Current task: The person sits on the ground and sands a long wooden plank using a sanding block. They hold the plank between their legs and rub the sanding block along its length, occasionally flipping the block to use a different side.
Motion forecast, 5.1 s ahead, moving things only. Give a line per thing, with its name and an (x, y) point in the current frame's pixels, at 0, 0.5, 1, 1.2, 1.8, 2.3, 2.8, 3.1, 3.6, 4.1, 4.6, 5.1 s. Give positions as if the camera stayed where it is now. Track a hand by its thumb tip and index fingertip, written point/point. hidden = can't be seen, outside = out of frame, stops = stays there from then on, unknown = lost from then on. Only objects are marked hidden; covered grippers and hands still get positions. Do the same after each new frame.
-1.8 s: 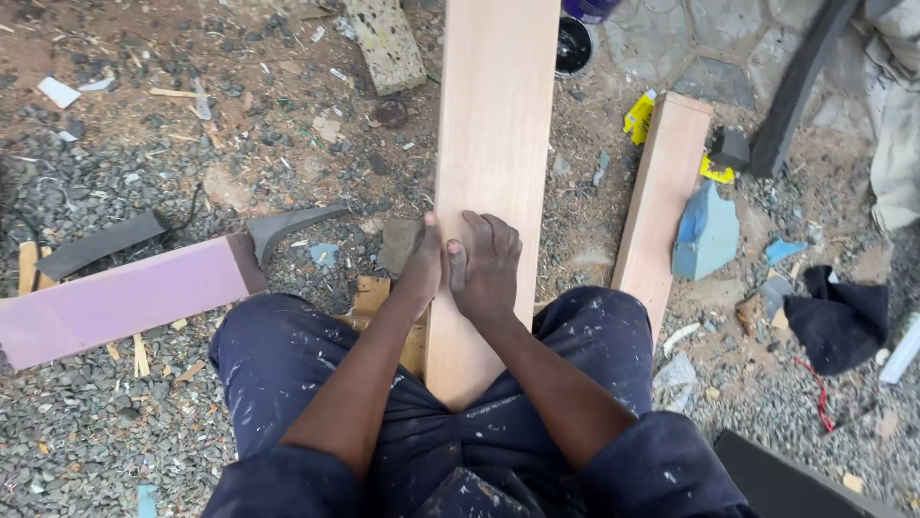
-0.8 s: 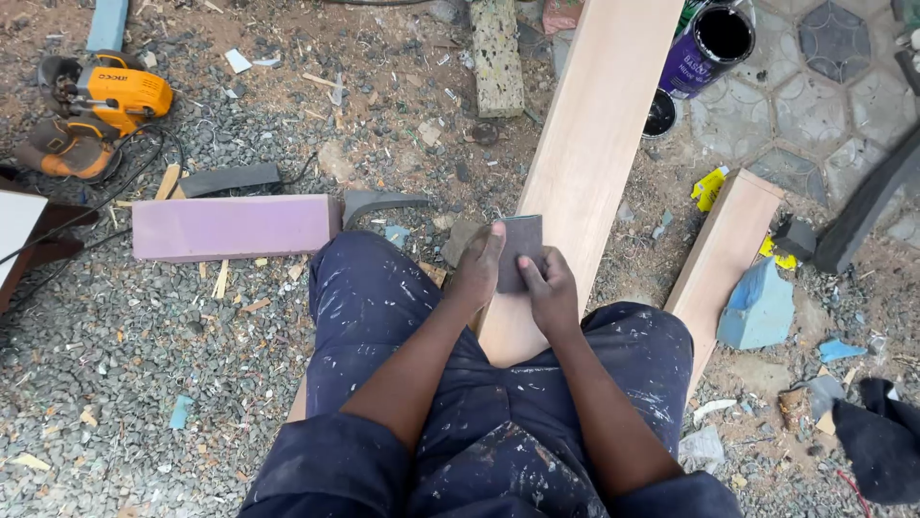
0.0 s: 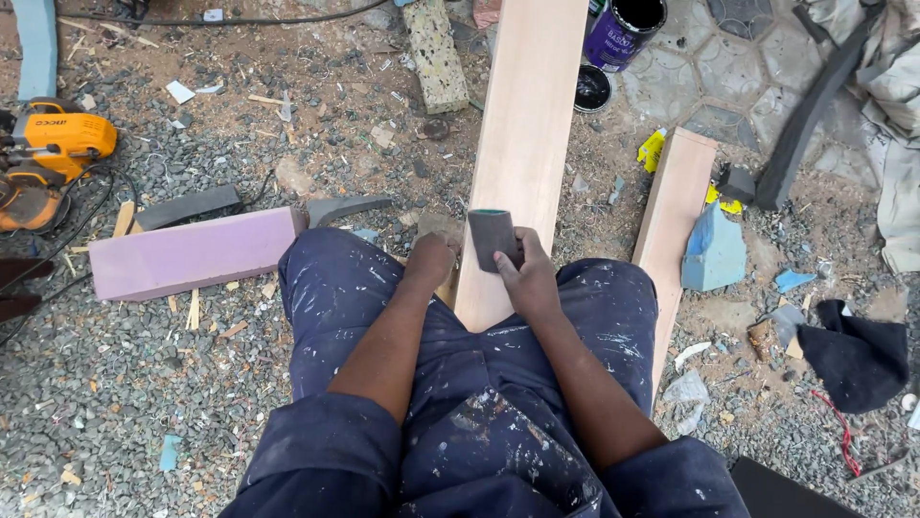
long wide pale wooden plank: (526, 122) (532, 131) (518, 134) (521, 131) (521, 131) (521, 131) (529, 132) (531, 137) stops
folded dark sandpaper with green backing: (493, 239) (542, 230) (594, 191) (615, 192) (486, 292) (479, 306) (516, 267) (511, 271) (505, 276) (515, 270) (516, 269) (651, 244)
left hand: (450, 250)/(456, 255) (475, 244)/(471, 231) (456, 212)/(462, 198) (390, 202)/(449, 182) (379, 208)/(461, 173) (414, 198)/(464, 187) (483, 251)/(477, 232) (482, 260)/(473, 230) (480, 245)/(473, 221) (489, 253)/(469, 223) (493, 251)/(471, 223) (485, 254)/(473, 226)
right hand: (497, 256)/(511, 236) (546, 250)/(614, 200) (595, 217)/(680, 175) (615, 220)/(698, 181) (488, 247)/(473, 281) (473, 267)/(466, 281) (523, 241)/(515, 240) (502, 260)/(505, 243) (499, 264)/(507, 253) (504, 253)/(513, 252) (505, 254)/(528, 247) (637, 226)/(656, 234)

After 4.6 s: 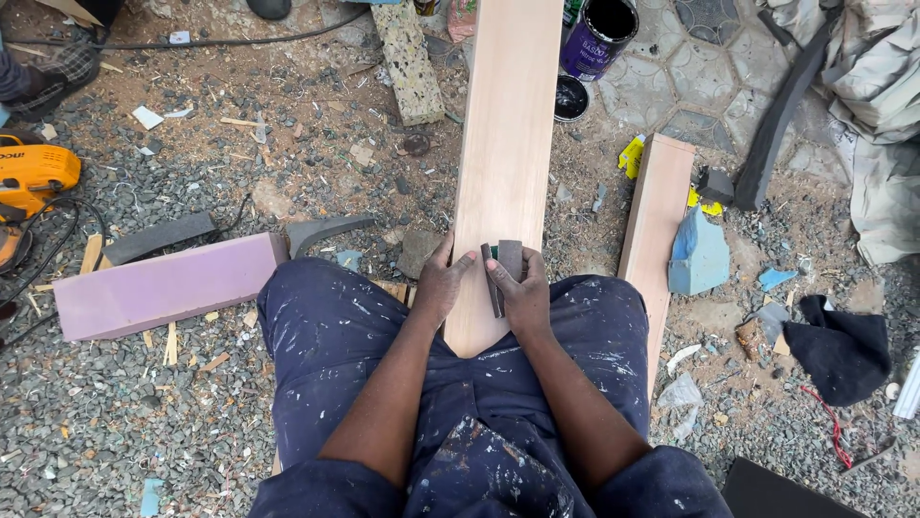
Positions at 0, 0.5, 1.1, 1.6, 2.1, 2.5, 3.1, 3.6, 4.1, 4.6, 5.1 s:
long wide pale wooden plank: (506, 144) (509, 149) (504, 141) (484, 132) (488, 123) (487, 126) stops
folded dark sandpaper with green backing: (502, 275) (632, 241) (447, 257) (439, 246) (432, 235) (432, 212) (438, 223) (443, 232) (442, 232) (444, 195) (441, 214)
left hand: (477, 258)/(454, 232) (470, 263)/(456, 236) (463, 249)/(443, 240) (437, 220)/(433, 231) (453, 210)/(435, 223) (440, 185)/(428, 206) (437, 194)/(435, 215) (440, 214)/(426, 214) (451, 217)/(420, 206) (462, 181)/(430, 180) (433, 193)/(433, 221)
right hand: (489, 261)/(512, 252) (617, 223)/(636, 230) (495, 249)/(495, 241) (495, 234)/(505, 231) (497, 227)/(507, 225) (498, 227)/(508, 223) (499, 223)/(497, 206) stops

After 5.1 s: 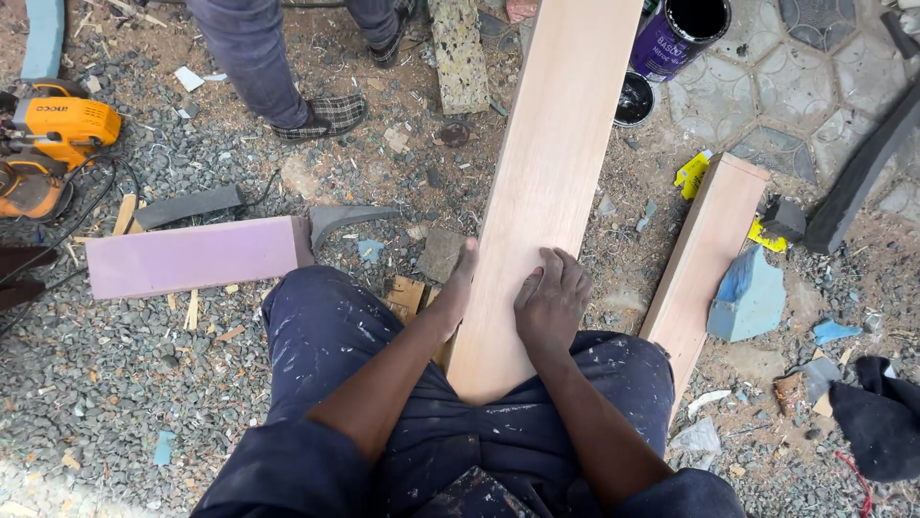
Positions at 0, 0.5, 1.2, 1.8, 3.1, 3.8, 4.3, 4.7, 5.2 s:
long wide pale wooden plank: (546, 173) (553, 172) (544, 163) (546, 189) (519, 248) (508, 254) (497, 279) stops
folded dark sandpaper with green backing: (480, 238) (475, 255) hidden hidden (506, 287) (476, 366) (470, 408) (457, 416) (472, 415)
left hand: (472, 232)/(471, 241) (497, 241)/(478, 248) (501, 251)/(466, 259) (499, 260)/(472, 258) (519, 288)/(504, 265) (484, 375)/(467, 348) (472, 394)/(458, 424) (443, 404)/(438, 424) (468, 394)/(460, 421)
right hand: (540, 272)/(540, 253) (542, 273)/(543, 253) (524, 275)/(561, 248) (555, 217)/(557, 235) (559, 264)/(571, 266) (519, 306)/(523, 315) (461, 357)/(473, 362) (459, 394)/(449, 370) (481, 415)/(459, 376)

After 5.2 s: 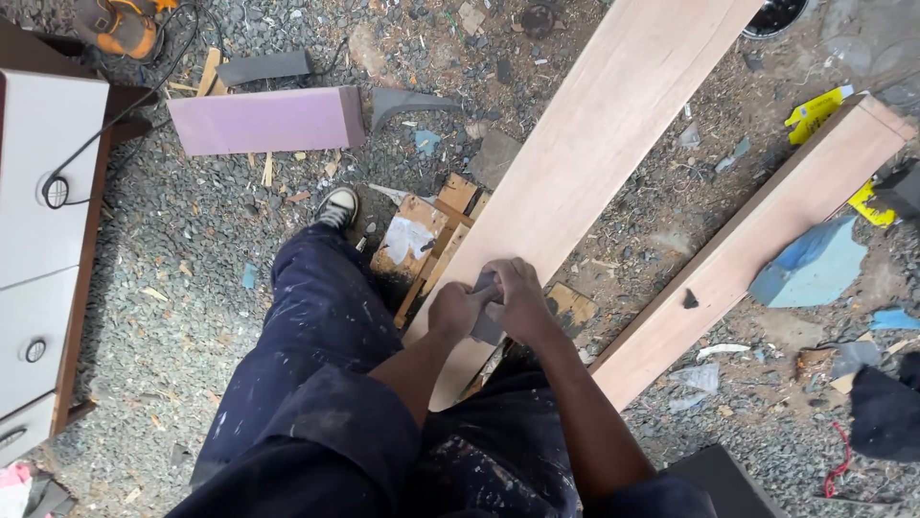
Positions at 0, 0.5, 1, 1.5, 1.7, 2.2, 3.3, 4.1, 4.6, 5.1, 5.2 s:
long wide pale wooden plank: (575, 173) (575, 173) (575, 173) (575, 173) (575, 173) (575, 173) (528, 219) (530, 236) (519, 237) (551, 234) (550, 223)
folded dark sandpaper with green backing: (487, 309) (483, 297) (476, 301) (472, 290) (467, 279) (478, 274) (463, 262) (466, 262) (457, 265) (492, 277) (483, 278)
left hand: (489, 291)/(476, 311) (485, 278)/(470, 304) (472, 285)/(474, 307) (467, 288)/(461, 308) (449, 280)/(454, 273) (458, 282)/(442, 257) (455, 273)/(448, 245) (458, 278)/(451, 252) (448, 282)/(438, 249) (491, 309)/(491, 261) (483, 309)/(487, 264)
right hand: (496, 312)/(486, 273) (484, 303)/(483, 266) (481, 291)/(475, 267) (452, 308)/(467, 275) (439, 303)/(461, 271) (454, 294)/(465, 279) (477, 239)/(529, 225) (478, 236)/(533, 228) (483, 239)/(534, 227) (631, 165)/(646, 192) (621, 172)/(602, 192)

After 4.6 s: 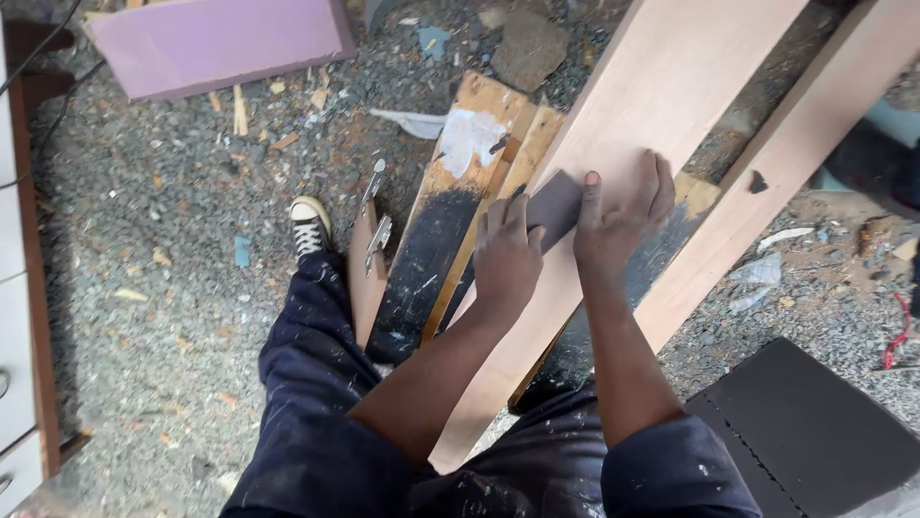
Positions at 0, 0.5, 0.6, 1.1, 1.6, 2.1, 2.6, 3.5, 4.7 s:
long wide pale wooden plank: (618, 165) (627, 156) (629, 143) (638, 120) (653, 105) (655, 106) (649, 122) (613, 162) (635, 147)
folded dark sandpaper with green backing: (552, 210) (597, 219) (594, 222) (590, 223) (592, 182) (585, 186) (560, 224) (686, 118) (674, 212)
left hand: (539, 232)/(524, 195) (597, 255)/(597, 199) (596, 257)/(599, 204) (596, 257)/(598, 202) (607, 219)/(592, 153) (601, 219)/(584, 157) (552, 258)/(558, 208) (513, 204)/(515, 192) (591, 228)/(601, 184)
right hand: (588, 174)/(648, 151) (755, 57)/(744, 91) (736, 67)/(696, 98) (735, 69)/(694, 105) (738, 66)/(697, 99) (707, 93)/(753, 82) (548, 249)/(565, 215) (635, 116)/(702, 77) (668, 211)/(688, 189)

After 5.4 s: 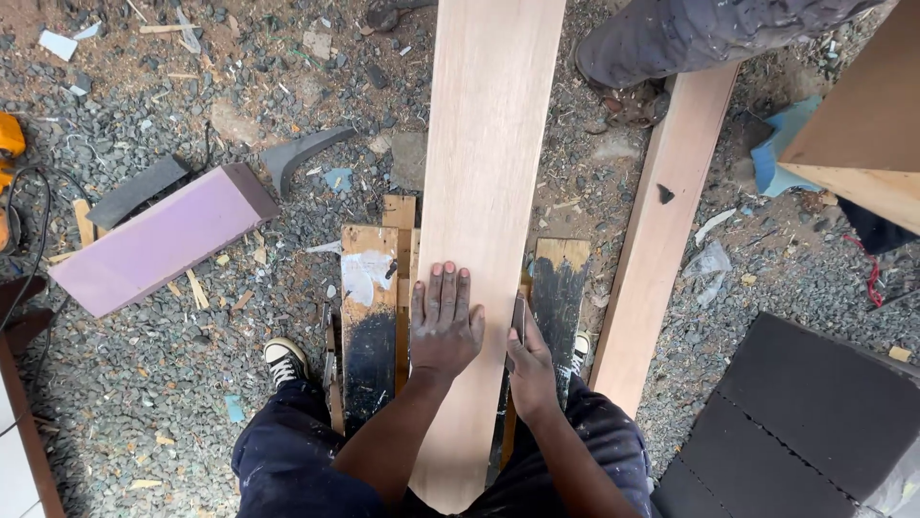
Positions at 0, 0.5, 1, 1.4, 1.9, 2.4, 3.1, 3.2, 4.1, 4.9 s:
long wide pale wooden plank: (477, 216) (478, 200) (479, 198) (471, 189) (464, 197) (478, 219) (486, 230) (486, 230) (486, 230) (490, 210)
folded dark sandpaper with green backing: (519, 319) (543, 184) (508, 238) (528, 143) (487, 220) (480, 327) (490, 355) (491, 359) (489, 344) (512, 349)
left hand: (479, 304)/(466, 269) (473, 313)/(463, 278) (459, 307)/(454, 274) (467, 313)/(443, 271) (474, 312)/(443, 264) (459, 312)/(461, 287) (482, 352)/(470, 314) (484, 358)/(471, 319) (468, 348)/(469, 341) (442, 303)/(423, 269)
right hand: (517, 330)/(527, 298) (536, 163)/(555, 138) (494, 224)/(508, 192) (519, 118)/(544, 76) (475, 200)/(490, 167) (463, 341)/(495, 295) (510, 359)/(497, 349) (514, 360)/(501, 349) (477, 357)/(496, 341) (461, 358)/(474, 317)

